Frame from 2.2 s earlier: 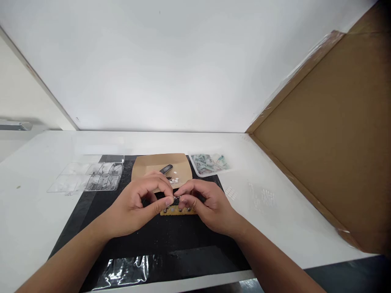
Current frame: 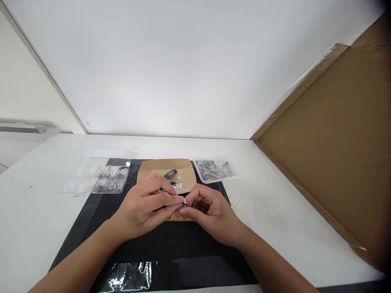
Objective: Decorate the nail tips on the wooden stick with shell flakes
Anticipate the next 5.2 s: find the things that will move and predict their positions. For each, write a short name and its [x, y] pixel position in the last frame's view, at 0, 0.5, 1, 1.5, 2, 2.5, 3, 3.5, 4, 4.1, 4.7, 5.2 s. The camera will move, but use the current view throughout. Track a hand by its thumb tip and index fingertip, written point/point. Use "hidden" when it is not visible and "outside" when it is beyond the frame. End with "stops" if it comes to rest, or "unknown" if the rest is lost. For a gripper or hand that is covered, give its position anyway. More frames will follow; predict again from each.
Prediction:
small metal nail tip holder peg: [184, 203] [183, 203] [180, 212] [177, 214] stops
left hand: [176, 203]/[183, 202] [170, 190]/[173, 189] [168, 185]/[162, 191] [168, 183]/[167, 184] [164, 181]/[172, 173] [175, 223]/[177, 202] [169, 192]/[172, 193] [150, 184]/[173, 161] [161, 185]/[152, 154] [162, 185]/[152, 156] [162, 187]/[161, 166] [161, 185]/[163, 165]
right hand: [179, 210]/[186, 208] [180, 204]/[183, 202] [177, 215]/[182, 214] [173, 218]/[179, 216] [177, 219]/[179, 215] [182, 216]/[181, 216] [187, 215]/[184, 208] [215, 170]/[208, 175] [226, 174]/[217, 157] [221, 172]/[215, 160] [209, 172]/[210, 170] [214, 166]/[214, 166]

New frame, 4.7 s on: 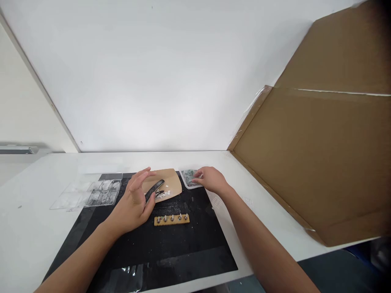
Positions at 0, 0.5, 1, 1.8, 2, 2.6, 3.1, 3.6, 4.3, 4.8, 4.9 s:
translucent nail tip: hidden hidden hidden [201, 169] [202, 168] [183, 179] [168, 187] [169, 184] [167, 188] [170, 182] [169, 182]
left hand: [152, 193]/[151, 173] [151, 192]/[152, 172] [151, 193]/[155, 176] [150, 191]/[156, 184] [149, 189]/[152, 185] [152, 192]/[148, 196] [153, 193]/[151, 197] [160, 191]/[161, 196] [163, 190]/[161, 202] [162, 186]/[158, 205] [161, 187]/[161, 201]
right hand: [193, 180]/[195, 178] [196, 174]/[197, 174] [200, 169]/[199, 165] [200, 167]/[201, 168] [201, 167]/[202, 166] [184, 178]/[183, 179] [170, 187]/[169, 189] [172, 184]/[169, 186] [169, 188]/[170, 193] [172, 183]/[172, 187] [172, 181]/[172, 186]

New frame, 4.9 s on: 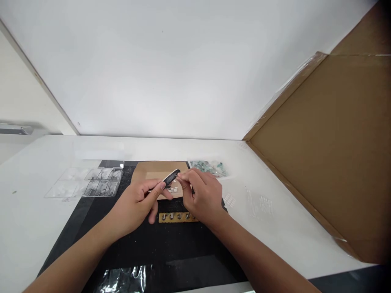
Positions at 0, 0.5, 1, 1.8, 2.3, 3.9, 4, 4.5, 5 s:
black curved nail file: [159, 187] [158, 188] [159, 187] [160, 186] [162, 186] [153, 182] [153, 183] [150, 192] [151, 207]
left hand: [167, 183]/[167, 198] [165, 185]/[168, 198] [164, 185]/[163, 201] [165, 184]/[163, 201] [164, 185]/[163, 201] [158, 179]/[166, 170] [159, 179]/[166, 170] [165, 185]/[165, 171] [170, 183]/[171, 183]
right hand: [181, 176]/[181, 182] [176, 175]/[179, 186] [176, 175]/[178, 186] [177, 173]/[179, 184] [176, 175]/[178, 186] [177, 176]/[182, 177] [177, 177]/[181, 175] [175, 185]/[179, 179] [178, 180]/[177, 174]

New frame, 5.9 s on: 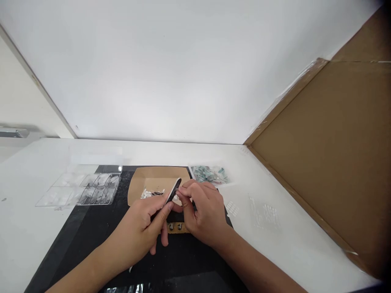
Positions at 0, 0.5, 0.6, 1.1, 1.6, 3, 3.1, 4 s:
black curved nail file: [161, 211] [158, 208] [159, 209] [161, 203] [161, 201] [150, 181] [138, 186] [138, 186]
translucent nail tip: [177, 190] [171, 192] [171, 192] [171, 188] [170, 188] [183, 192] [184, 197] [182, 203]
left hand: [175, 202]/[180, 208] [169, 199]/[174, 213] [169, 199]/[172, 214] [168, 200]/[169, 218] [164, 199]/[163, 216] [166, 192]/[169, 190] [169, 196]/[171, 196] [183, 206]/[181, 205]
right hand: [181, 191]/[181, 199] [177, 191]/[178, 200] [178, 189]/[177, 198] [179, 186]/[177, 195] [177, 189]/[176, 198] [178, 199]/[183, 188] [177, 208]/[184, 193] [175, 223]/[183, 201]

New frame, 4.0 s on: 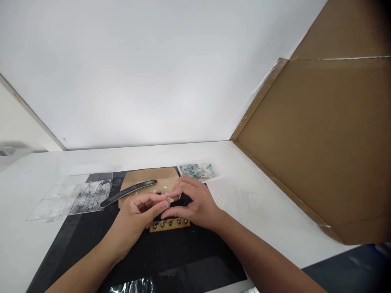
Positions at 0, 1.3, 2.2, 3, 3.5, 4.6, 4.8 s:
translucent nail tip: [168, 200] [187, 219] [187, 219] [187, 217] [187, 220] [153, 230] [153, 228]
wooden stick base with metal pegs: [170, 224] [170, 224] [170, 224] [176, 225] [169, 226] [157, 227] [157, 227]
left hand: [168, 203]/[169, 203] [175, 227]/[183, 222] [171, 229]/[173, 218] [176, 226]/[183, 223] [166, 228]/[172, 217] [150, 234]/[150, 221] [149, 234]/[151, 222]
right hand: [161, 218]/[168, 198] [181, 230]/[190, 217] [183, 235]/[186, 213] [186, 241]/[186, 211] [186, 230]/[186, 214] [149, 244]/[155, 226] [148, 244]/[153, 226]

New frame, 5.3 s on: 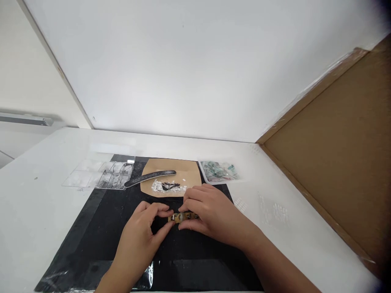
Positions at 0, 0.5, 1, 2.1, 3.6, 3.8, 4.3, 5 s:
small metal nail tip holder peg: [180, 217] [180, 217] [183, 210] [173, 214] [165, 208] [165, 207] [164, 209] [184, 185]
translucent nail tip: [181, 217] [181, 217] [189, 212] [192, 198] [213, 182] [199, 176] hidden hidden
left hand: [170, 221]/[169, 210] [171, 220]/[168, 210] [171, 221]/[169, 211] [173, 222]/[178, 218] [165, 218]/[159, 204] [164, 218]/[162, 201] [164, 222]/[170, 209] [188, 186]/[191, 182]
right hand: [179, 228]/[183, 213] [178, 226]/[184, 215] [187, 224]/[188, 209] [192, 205]/[186, 195] [218, 181]/[208, 182] [203, 178]/[195, 176] [177, 167]/[175, 172] [204, 182]/[196, 168]

